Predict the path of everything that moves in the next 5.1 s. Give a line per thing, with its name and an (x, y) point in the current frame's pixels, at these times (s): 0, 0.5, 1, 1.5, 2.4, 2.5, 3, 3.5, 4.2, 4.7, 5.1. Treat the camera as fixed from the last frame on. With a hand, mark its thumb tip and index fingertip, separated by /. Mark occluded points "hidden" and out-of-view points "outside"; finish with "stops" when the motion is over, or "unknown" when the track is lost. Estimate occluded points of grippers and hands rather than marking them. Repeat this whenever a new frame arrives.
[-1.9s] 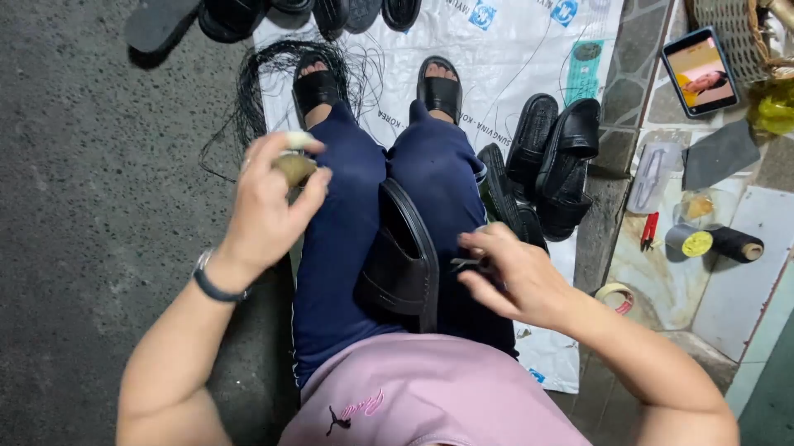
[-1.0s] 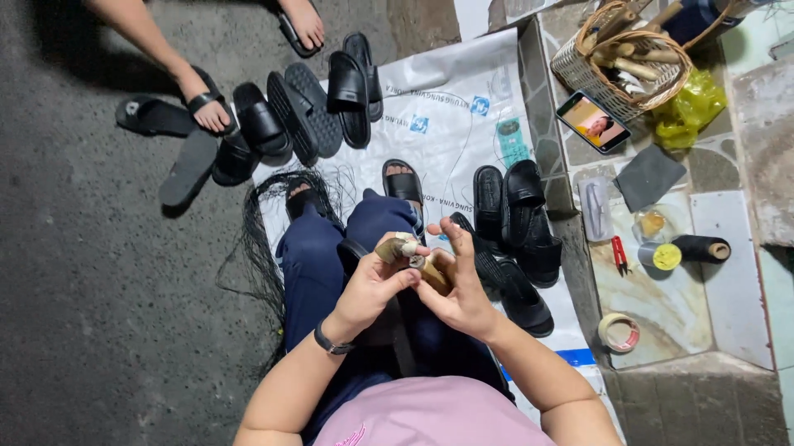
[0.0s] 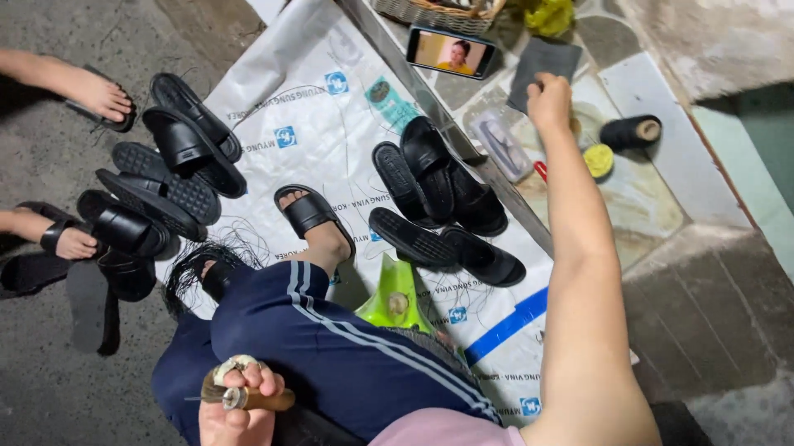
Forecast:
wooden-handled awl: (254, 399) (262, 386) (259, 395) (248, 413) outside outside outside (200, 436) (256, 443) outside outside
large gray sandpaper sheet: (543, 72) (554, 69) (560, 52) (578, 63) (308, 388) (308, 389) outside (245, 422) outside outside outside
small dark sandpaper piece: hidden hidden hidden hidden (405, 309) (409, 313) (341, 429) (424, 178) (543, 113) stops
left hand: (239, 410)/(239, 381) (252, 398)/(246, 369) (236, 407)/(244, 376) (225, 425)/(237, 392) outside/(224, 427) outside/(208, 428) outside/(220, 411) (230, 428)/(195, 403) outside/(248, 412) outside outside
right hand: (534, 84)/(537, 73) (524, 64)/(547, 40) (589, 39)/(593, 41) (612, 65)/(632, 60) (357, 391)/(355, 373) (344, 388)/(350, 385) outside (445, 207)/(445, 222) outside outside/(278, 429) outside

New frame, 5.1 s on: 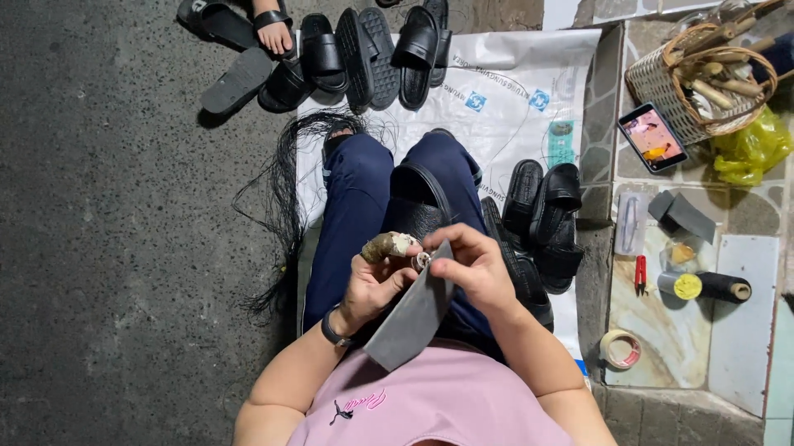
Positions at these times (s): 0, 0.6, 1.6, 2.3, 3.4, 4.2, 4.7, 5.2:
wooden-handled awl: (421, 261) (425, 258) (415, 234) (220, 262) (226, 261) (254, 269) (244, 274) (268, 246)
large gray sandpaper sheet: (413, 310) (412, 324) (437, 259) (232, 249) (266, 249) (243, 237) (242, 248) (230, 220)
left hand: (416, 271)/(416, 248) (413, 260)/(419, 246) (429, 239)/(413, 223) (250, 249)/(221, 241) (255, 256)/(246, 253) (256, 274)/(258, 278) (243, 275)/(253, 274) (245, 248)/(255, 232)
right hand: (427, 263)/(429, 237) (429, 260)/(439, 248) (451, 294)/(435, 201) (261, 299)/(210, 221) (287, 284)/(274, 267) (291, 266)/(242, 231) (303, 276)/(233, 245) (276, 241)/(227, 199)

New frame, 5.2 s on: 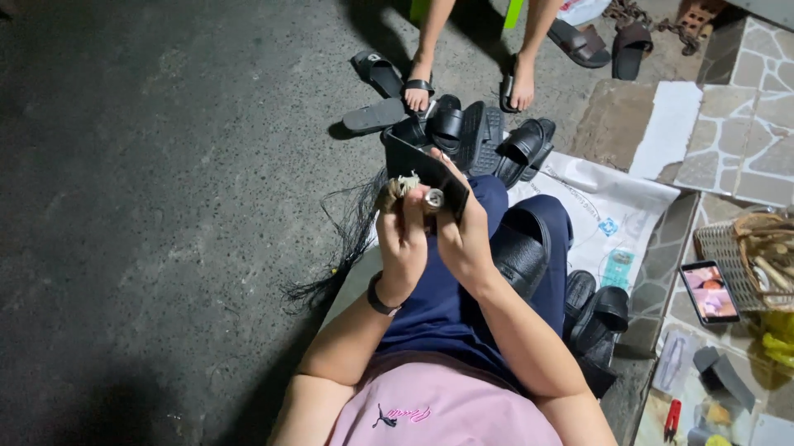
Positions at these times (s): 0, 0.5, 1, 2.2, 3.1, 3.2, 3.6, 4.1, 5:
wooden-handled awl: (432, 203) (407, 176) (418, 185) (429, 191) (417, 164) (433, 185) (413, 162) (411, 164) (423, 175)
large gray sandpaper sheet: (424, 171) (425, 196) (436, 182) (441, 172) (432, 195) (446, 175) (431, 194) (431, 202) (441, 198)
left hand: (419, 196)/(426, 190) (418, 184)/(410, 166) (431, 187)/(426, 187) (435, 194)/(432, 190) (422, 171)/(423, 166) (437, 190)/(438, 185) (416, 169)/(419, 164) (408, 169)/(415, 182) (426, 190)/(425, 183)
right hand: (441, 201)/(436, 154) (444, 227)/(432, 177) (443, 212)/(446, 165) (452, 204)/(455, 157) (448, 227)/(441, 173) (449, 201)/(459, 154) (452, 237)/(435, 178) (456, 248)/(434, 191) (463, 244)/(444, 176)

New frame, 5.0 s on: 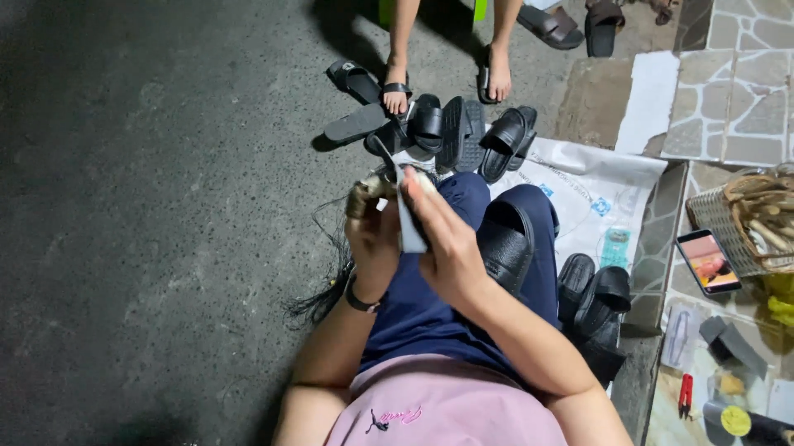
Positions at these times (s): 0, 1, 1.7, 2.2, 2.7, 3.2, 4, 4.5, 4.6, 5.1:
wooden-handled awl: (388, 183) (409, 195) (384, 193) (396, 208) (403, 206) (398, 201) (398, 195) (410, 197) (408, 189) (418, 214)
large gray sandpaper sheet: (407, 204) (412, 182) (434, 205) (411, 208) (414, 201) (414, 207) (423, 204) (427, 192) (430, 194) (420, 184)
left hand: (394, 198)/(393, 191) (414, 205)/(416, 202) (375, 201)/(383, 195) (399, 213)/(400, 203) (407, 213)/(409, 214) (403, 204)/(399, 208) (400, 196)/(396, 183) (416, 207)/(406, 194) (411, 197)/(403, 186) (413, 207)/(402, 200)
right hand: (437, 247)/(405, 183) (427, 210)/(420, 167) (451, 227)/(440, 197) (442, 245)/(412, 198) (443, 229)/(415, 189) (437, 246)/(419, 195) (432, 233)/(432, 192) (437, 221)/(436, 183) (434, 227)/(429, 189) (435, 215)/(425, 172)

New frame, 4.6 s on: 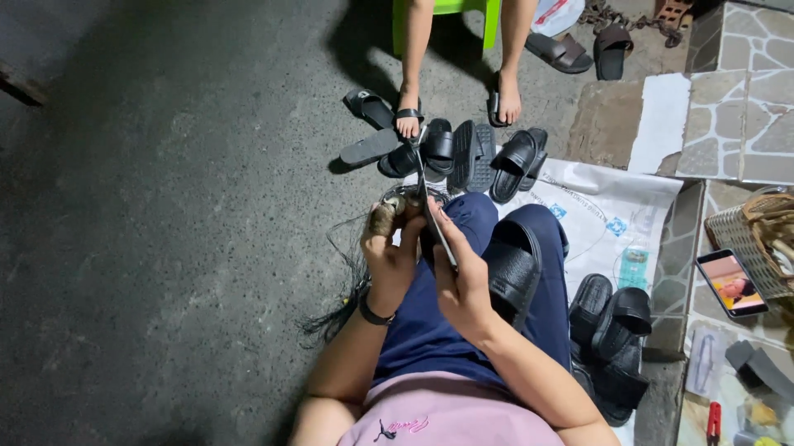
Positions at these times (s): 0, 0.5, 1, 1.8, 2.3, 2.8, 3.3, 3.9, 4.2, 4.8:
wooden-handled awl: (413, 208) (423, 233) (400, 217) (369, 228) (397, 225) (412, 220) (401, 203) (399, 200) (403, 201) (369, 197)
large gray sandpaper sheet: (432, 213) (422, 204) (409, 213) (424, 225) (424, 235) (409, 195) (415, 198) (414, 199) (417, 204) (388, 202)
left hand: (416, 216)/(409, 206) (418, 226)/(408, 219) (405, 214)/(398, 211) (375, 232)/(365, 222) (403, 232)/(391, 215) (423, 225)/(422, 218) (409, 209)/(408, 202) (404, 208)/(401, 199) (408, 206)/(408, 199) (373, 197)/(366, 191)
right hand: (436, 244)/(431, 208) (436, 233)/(427, 192) (422, 240)/(410, 199) (450, 225)/(448, 222) (440, 236)/(431, 224) (430, 227)/(423, 191) (428, 230)/(423, 193) (420, 238)/(418, 198) (423, 240)/(422, 200) (398, 226)/(389, 193)

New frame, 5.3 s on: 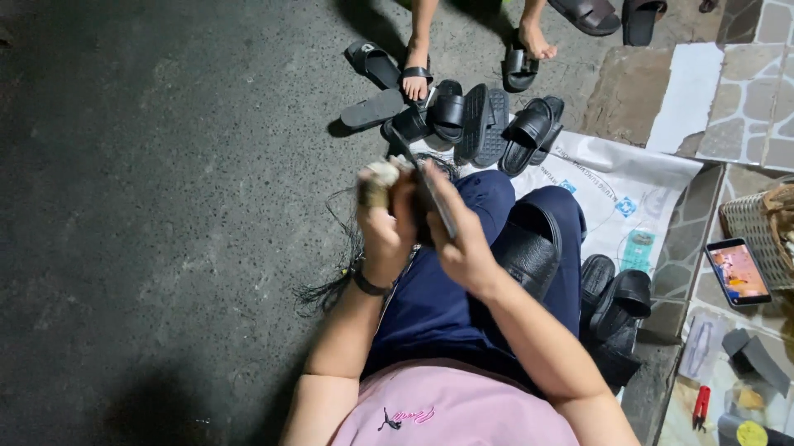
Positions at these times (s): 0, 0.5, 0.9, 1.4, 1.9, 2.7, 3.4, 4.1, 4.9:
wooden-handled awl: (404, 177) (406, 166) (422, 175) (379, 144) (370, 177) (379, 175) (404, 206) (403, 207) (422, 214)
large gray sandpaper sheet: (426, 188) (432, 188) (438, 165) (422, 212) (427, 203) (401, 211) (433, 221) (431, 236) (434, 190)
left hand: (409, 179)/(401, 171) (417, 171)/(403, 161) (434, 178)/(424, 170) (383, 150)/(373, 143) (366, 177)/(369, 160) (379, 185)/(384, 175) (400, 212)/(399, 191) (417, 207)/(407, 180) (424, 220)/(422, 203)
right hand: (431, 214)/(428, 167) (436, 211)/(435, 168) (451, 192)/(441, 150) (444, 231)/(433, 192) (439, 217)/(433, 177) (421, 256)/(399, 215) (441, 209)/(445, 210) (442, 210)/(444, 215) (443, 220)/(447, 186)

